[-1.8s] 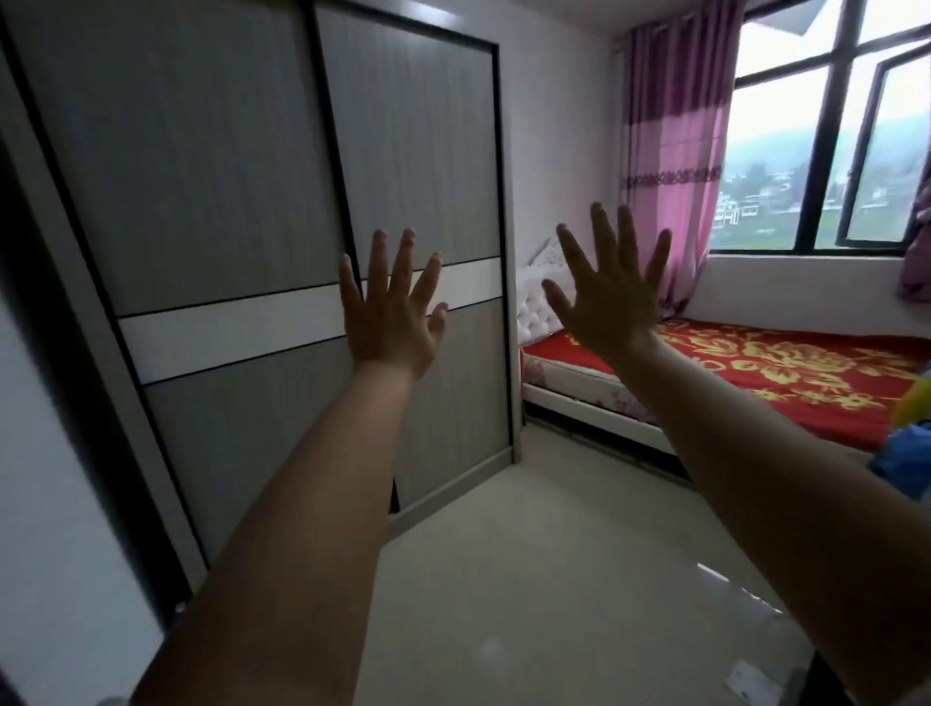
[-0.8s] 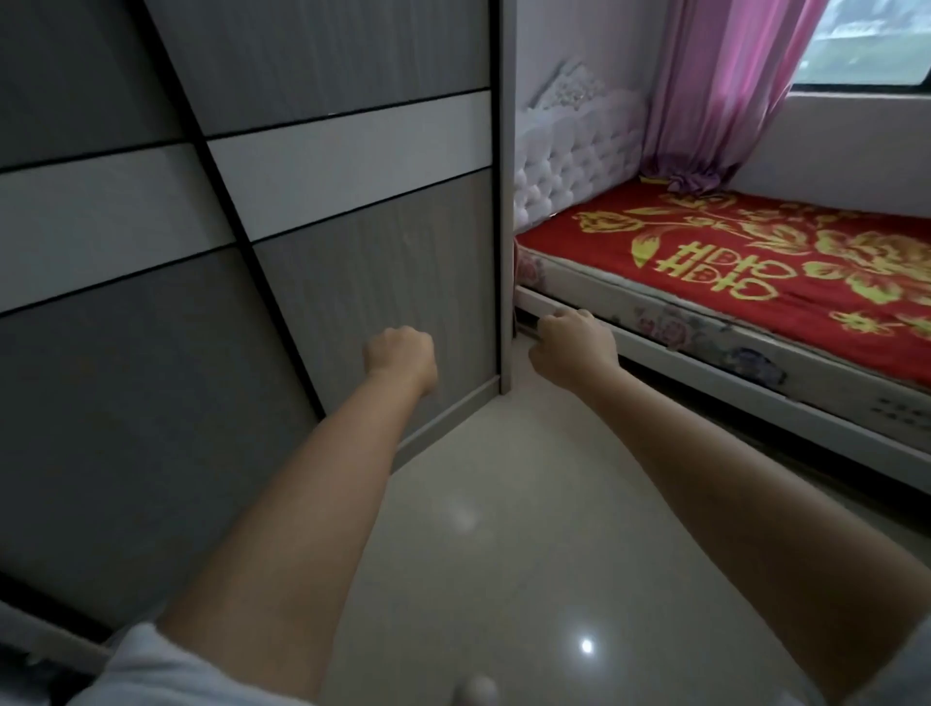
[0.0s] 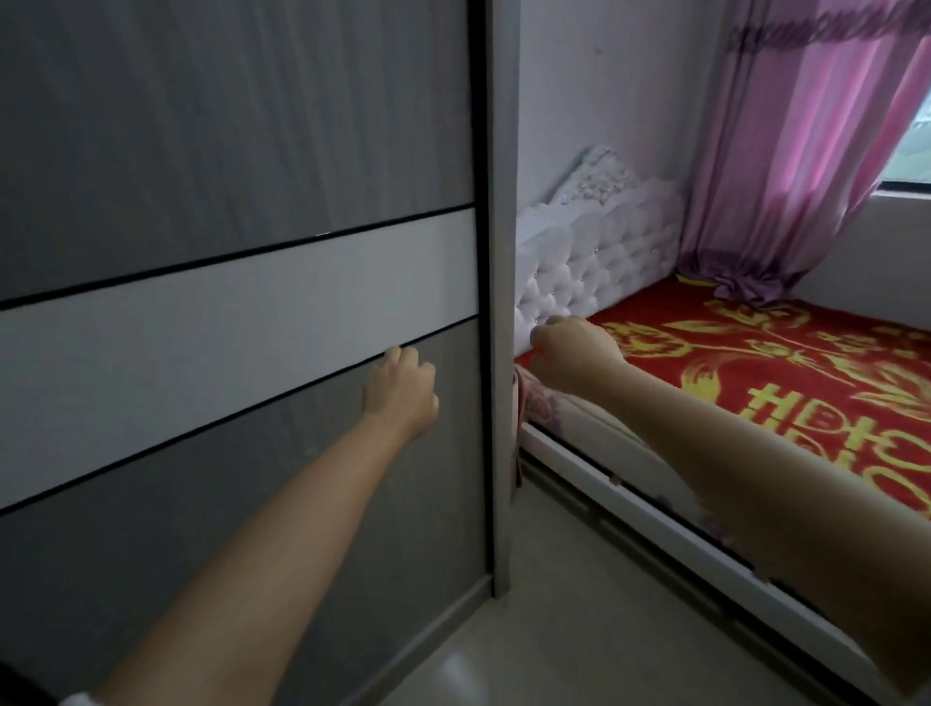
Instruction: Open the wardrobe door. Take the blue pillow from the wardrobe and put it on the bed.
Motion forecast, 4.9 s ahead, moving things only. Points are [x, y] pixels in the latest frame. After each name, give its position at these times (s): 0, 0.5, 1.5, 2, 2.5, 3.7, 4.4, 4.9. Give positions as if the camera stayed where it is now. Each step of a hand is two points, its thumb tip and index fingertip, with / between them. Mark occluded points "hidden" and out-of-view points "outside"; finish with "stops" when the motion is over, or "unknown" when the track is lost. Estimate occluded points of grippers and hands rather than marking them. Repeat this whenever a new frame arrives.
gray sliding wardrobe door with white stripe: [247, 328] [315, 237] [281, 248] [132, 287] outside outside outside outside
left hand: [422, 386]/[413, 376] [425, 217]/[423, 183] [403, 191]/[387, 149] [276, 190]/[221, 168] [6, 273]/outside outside outside [291, 412]/[283, 415]
right hand: [538, 350]/[541, 351] [482, 200]/[477, 171] [487, 186]/[488, 183] [359, 229]/[336, 203] [175, 256]/[172, 196] outside [29, 489]/outside [415, 420]/[420, 424]

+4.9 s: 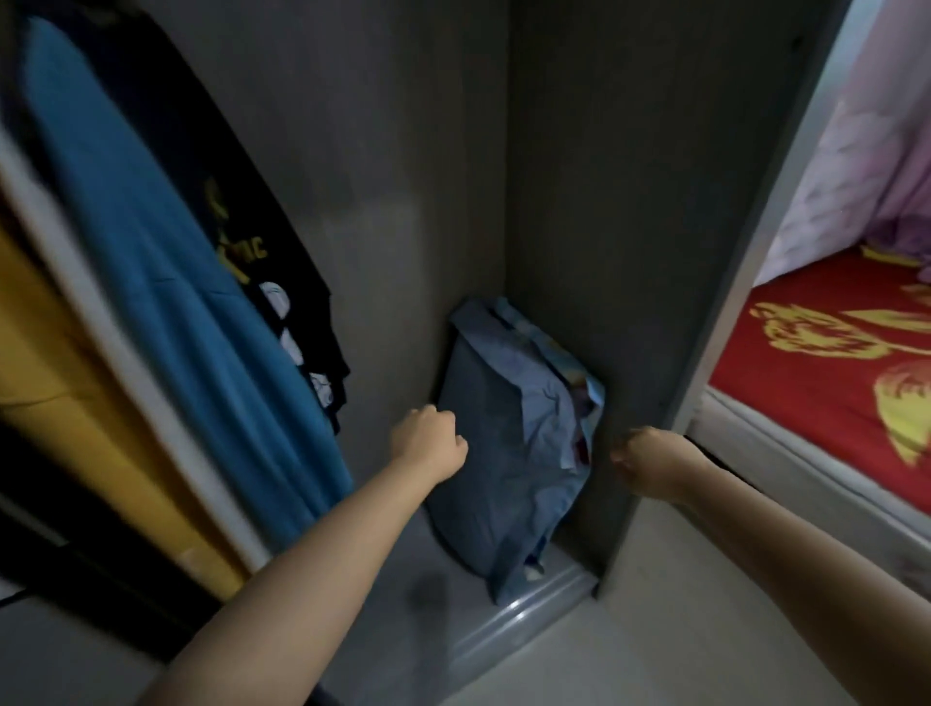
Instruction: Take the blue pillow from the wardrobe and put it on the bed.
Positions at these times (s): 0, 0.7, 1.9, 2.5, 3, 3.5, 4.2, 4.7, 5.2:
blue pillow: [506, 451] [494, 410] [470, 545] outside outside outside [800, 419] [785, 437] [778, 419]
left hand: [453, 425]/[439, 423] [459, 407]/[452, 409] [487, 502]/[488, 494] [738, 616]/[713, 590] outside outside [835, 329]/[820, 330] [776, 370]/[733, 353] [744, 327]/[734, 338]
right hand: [615, 458]/[612, 458] [529, 389]/[541, 373] [539, 562]/[544, 560] [871, 679]/[864, 670] outside outside [914, 373]/[922, 383] [846, 398]/[901, 414] [859, 373]/[892, 386]

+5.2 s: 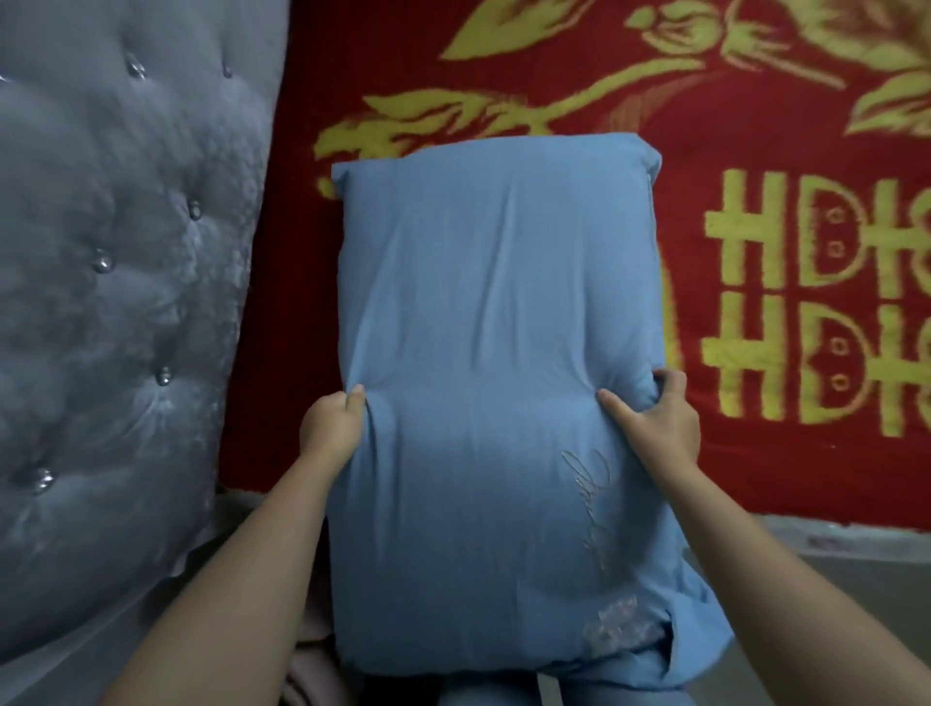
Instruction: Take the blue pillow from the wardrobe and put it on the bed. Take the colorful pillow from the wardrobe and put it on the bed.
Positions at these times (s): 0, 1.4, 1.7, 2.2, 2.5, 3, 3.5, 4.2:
blue pillow: [502, 400] outside outside stops
left hand: [352, 381]/[357, 417] outside outside outside outside outside outside outside
right hand: [599, 391]/[649, 374] outside outside [512, 592]/[373, 509] outside outside outside outside

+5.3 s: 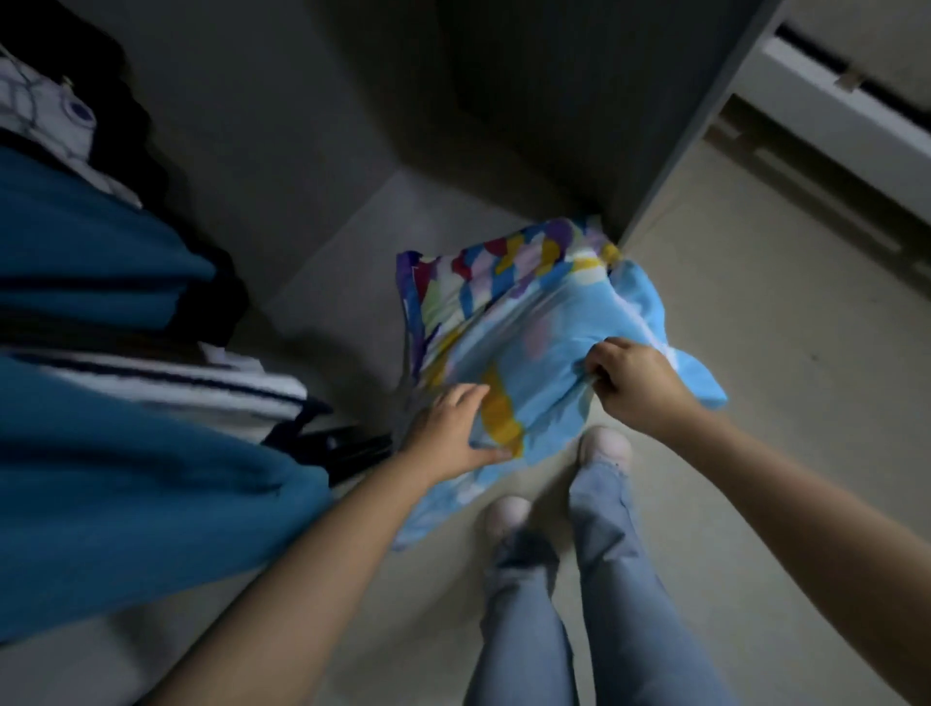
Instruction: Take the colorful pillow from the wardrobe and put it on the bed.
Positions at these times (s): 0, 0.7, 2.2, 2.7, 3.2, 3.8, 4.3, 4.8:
colorful feather-print pillow: [524, 349] [605, 376] outside outside outside outside outside outside
left hand: [508, 454]/[481, 383] [562, 319]/[558, 309] outside outside outside outside outside outside
right hand: [606, 372]/[589, 361] [895, 369]/[851, 338] outside outside outside outside outside outside

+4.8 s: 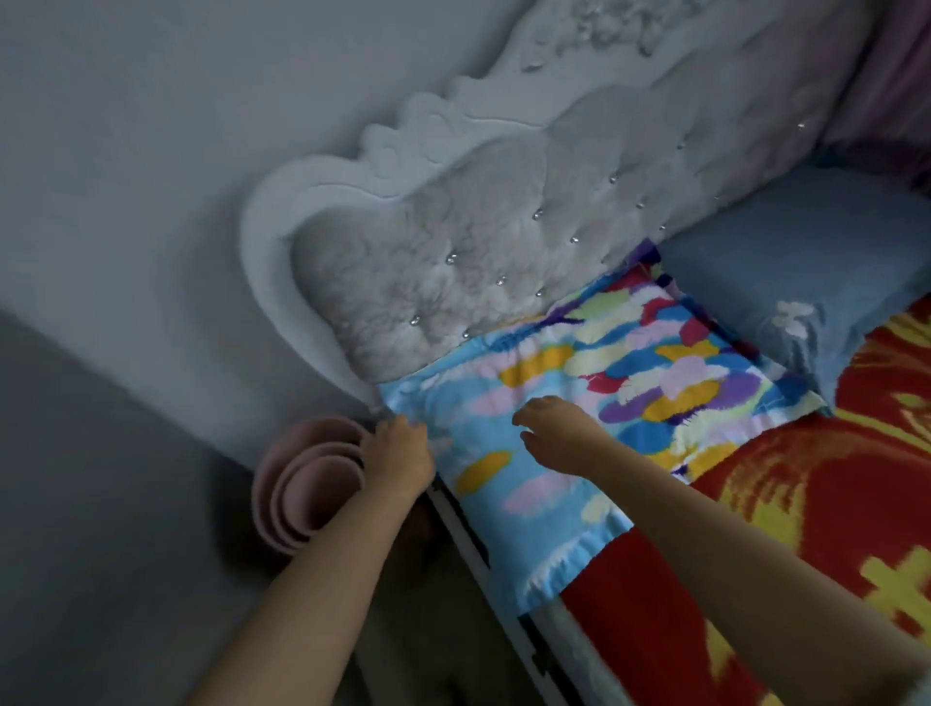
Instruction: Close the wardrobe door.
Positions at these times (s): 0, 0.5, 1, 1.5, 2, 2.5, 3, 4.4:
left hand: [425, 443]/[415, 431] outside unknown
right hand: [521, 429]/[512, 415] outside unknown

